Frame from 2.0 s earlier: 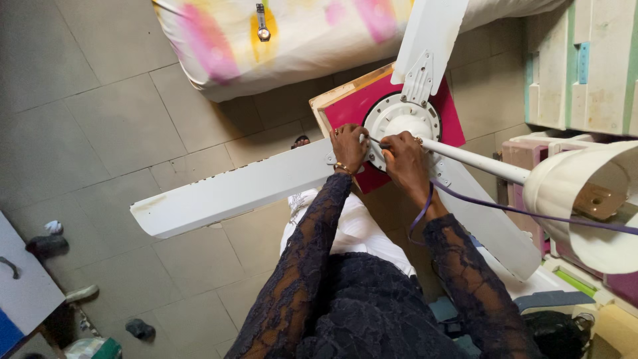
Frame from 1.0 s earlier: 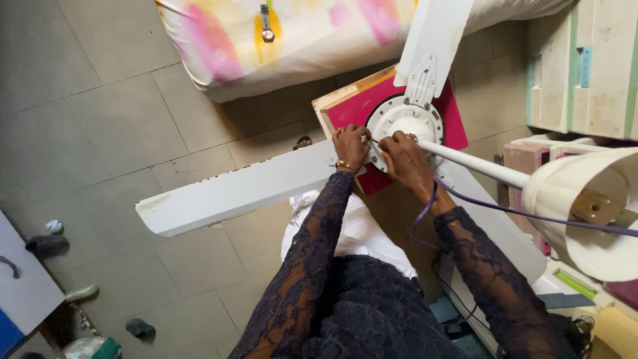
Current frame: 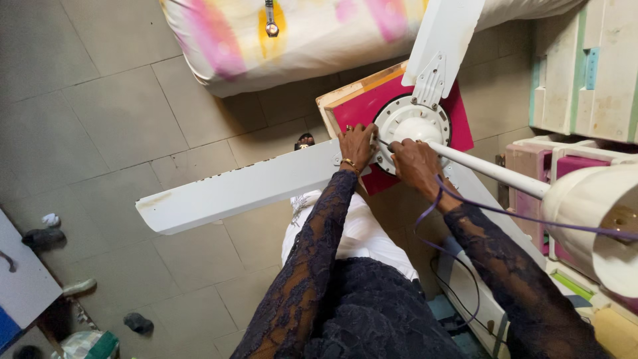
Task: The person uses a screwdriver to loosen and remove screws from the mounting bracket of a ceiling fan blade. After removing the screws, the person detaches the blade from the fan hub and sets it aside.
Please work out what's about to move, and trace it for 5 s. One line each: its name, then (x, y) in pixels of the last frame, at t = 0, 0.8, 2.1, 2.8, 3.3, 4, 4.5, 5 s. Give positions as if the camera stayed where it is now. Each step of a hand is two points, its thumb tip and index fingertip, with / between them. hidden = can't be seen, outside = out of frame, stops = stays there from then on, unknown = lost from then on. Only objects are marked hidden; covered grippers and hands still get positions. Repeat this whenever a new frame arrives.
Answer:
right hand: (392, 156)/(396, 152) (395, 157)/(398, 154) (387, 159)/(389, 160) (389, 163)/(392, 161) (396, 152)/(399, 153) (384, 159)/(386, 155) (375, 152)/(377, 148) (397, 146)/(402, 133)

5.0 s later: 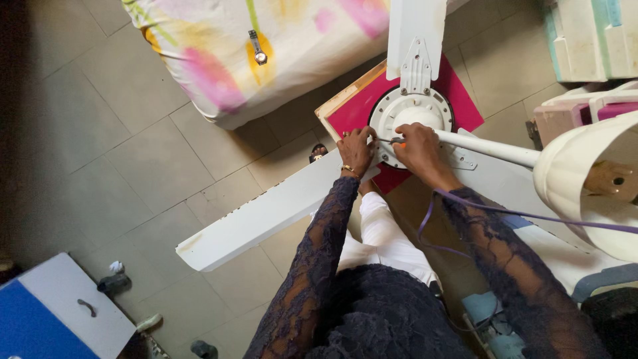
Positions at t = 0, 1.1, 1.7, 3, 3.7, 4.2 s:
orange and black screwdriver: (396, 141) (383, 143) (395, 143) (387, 140) (402, 130) (397, 127)
right hand: (394, 143)/(397, 129) (392, 152)/(395, 152) (393, 149)/(395, 134) (392, 157)/(382, 139) (403, 133)/(409, 115) (398, 129)/(403, 111)

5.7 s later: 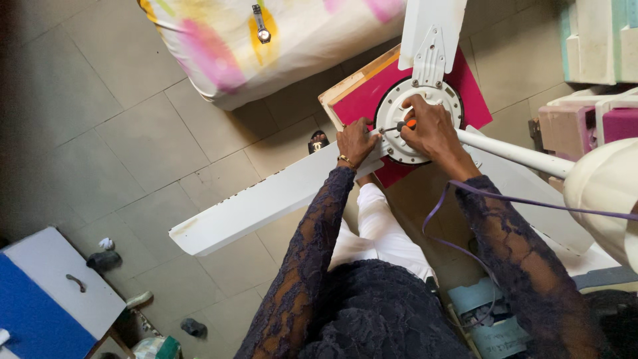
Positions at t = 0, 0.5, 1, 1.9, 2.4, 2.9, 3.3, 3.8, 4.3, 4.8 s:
right hand: (406, 126)/(407, 106) (406, 131)/(410, 108) (407, 135)/(411, 113) (410, 131)/(418, 113) (408, 130)/(414, 113) (409, 133)/(416, 115) (411, 134)/(420, 115) (407, 138)/(415, 119) (408, 139)/(415, 121) (401, 144)/(388, 124)

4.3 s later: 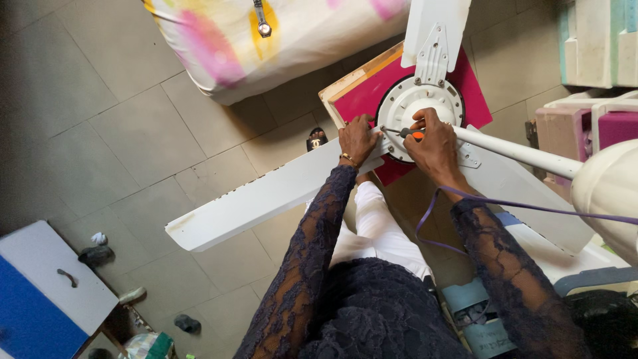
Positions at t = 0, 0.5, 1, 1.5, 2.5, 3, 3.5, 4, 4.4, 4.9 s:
left hand: (381, 133)/(371, 119) (377, 134)/(374, 118) (380, 133)/(380, 127) stops
right hand: (409, 138)/(417, 120) (402, 142)/(391, 122) (402, 142)/(406, 115) (403, 151)/(399, 138) (407, 152)/(393, 142) (406, 164)/(393, 156) (395, 140)/(395, 130) (406, 154)/(399, 150) (419, 154)/(407, 145) (406, 145)/(402, 137)

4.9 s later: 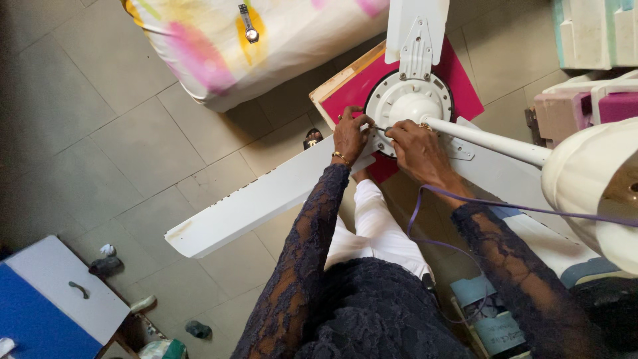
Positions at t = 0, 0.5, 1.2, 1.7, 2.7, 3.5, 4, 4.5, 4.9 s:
orange and black screwdriver: (390, 132) (388, 131) (384, 133) (382, 132) (376, 131) (404, 161) (405, 162) (397, 160) (399, 155)
left hand: (370, 130)/(370, 123) (371, 129)/(370, 123) (370, 130)/(371, 122) (369, 129)/(370, 124) (369, 129)/(369, 124) (371, 150)/(359, 118) (376, 150)/(356, 114) stops
right hand: (392, 143)/(387, 135) (392, 142)/(386, 135) (399, 155)/(386, 149) (382, 143)/(379, 136) (385, 148)/(373, 137) (402, 165)/(403, 155) (402, 163)/(404, 154) (399, 166)/(395, 162) (398, 162)/(404, 150)

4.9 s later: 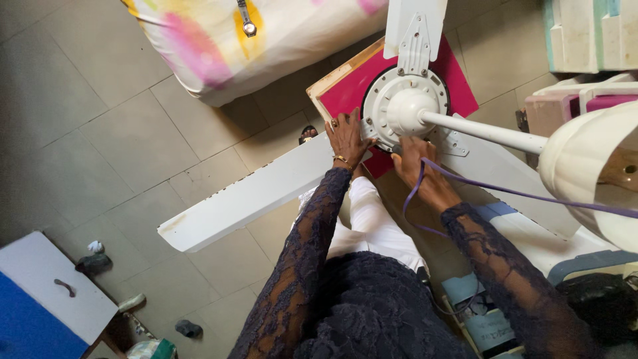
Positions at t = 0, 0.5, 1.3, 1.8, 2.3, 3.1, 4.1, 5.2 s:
left hand: (375, 142)/(355, 107) (376, 142)/(355, 107) (376, 142)/(355, 106) (375, 142)/(355, 106) (374, 144)/(355, 107) (376, 143)/(358, 107) (376, 142)/(357, 109) (380, 142)/(357, 122)
right hand: (395, 156)/(401, 145) (398, 160)/(395, 156) (399, 166)/(398, 159) (390, 148)/(395, 143) (389, 157)/(395, 156) (391, 157)/(399, 152) (388, 166)/(392, 149) (395, 160)/(396, 161)

